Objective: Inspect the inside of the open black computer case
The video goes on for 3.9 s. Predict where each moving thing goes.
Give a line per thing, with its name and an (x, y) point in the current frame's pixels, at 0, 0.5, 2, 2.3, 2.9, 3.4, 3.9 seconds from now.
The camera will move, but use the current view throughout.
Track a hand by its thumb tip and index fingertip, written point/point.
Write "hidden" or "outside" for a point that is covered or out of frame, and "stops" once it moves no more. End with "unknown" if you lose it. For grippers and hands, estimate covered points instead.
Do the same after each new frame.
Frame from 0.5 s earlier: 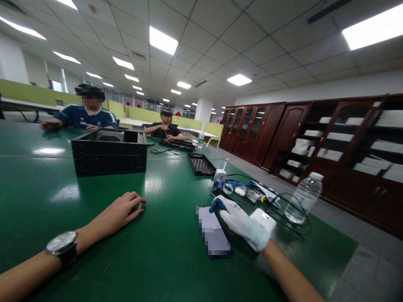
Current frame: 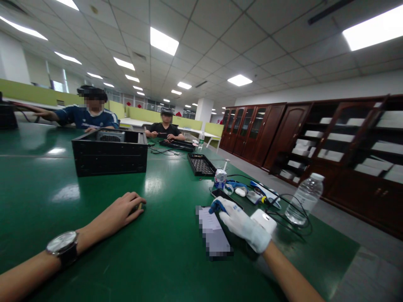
open black computer case: (111, 153) (111, 153) (111, 153) (111, 153) (115, 154) (51, 223) (72, 212)
left hand: (143, 210)/(146, 205) (143, 209)/(147, 204) (147, 218)/(154, 213) (139, 217)/(145, 207) (128, 148)/(123, 147) (32, 236)/(34, 245) (79, 214)/(91, 190)
right hand: (222, 212)/(213, 201) (230, 213)/(223, 215) (141, 280)/(154, 217) (138, 264)/(141, 228) (130, 248)/(135, 250) (188, 217)/(182, 199) (153, 269)/(152, 261)

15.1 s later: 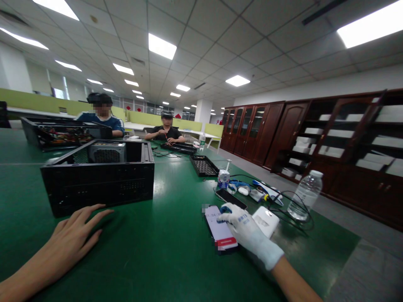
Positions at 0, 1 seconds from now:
left hand: (98, 228)/(110, 211) (115, 156)/(106, 162)
right hand: (229, 220)/(217, 222) (232, 211)/(225, 205)

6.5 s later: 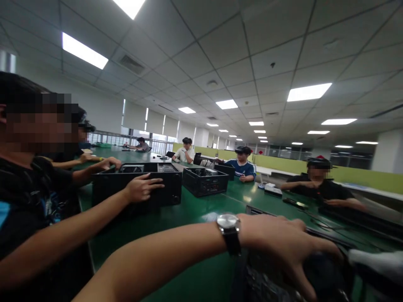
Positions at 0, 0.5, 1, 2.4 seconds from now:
open black computer case: (296, 264) (323, 287) (314, 289) (290, 217)
left hand: (320, 298)/(346, 257) outside outside (294, 285)/(299, 288)

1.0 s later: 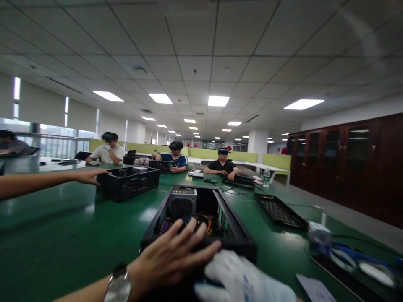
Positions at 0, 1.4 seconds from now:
open black computer case: (196, 235) (197, 192)
left hand: (193, 255)/(214, 244) (196, 238)/(200, 238)
right hand: outside/(198, 286) outside/(220, 287)

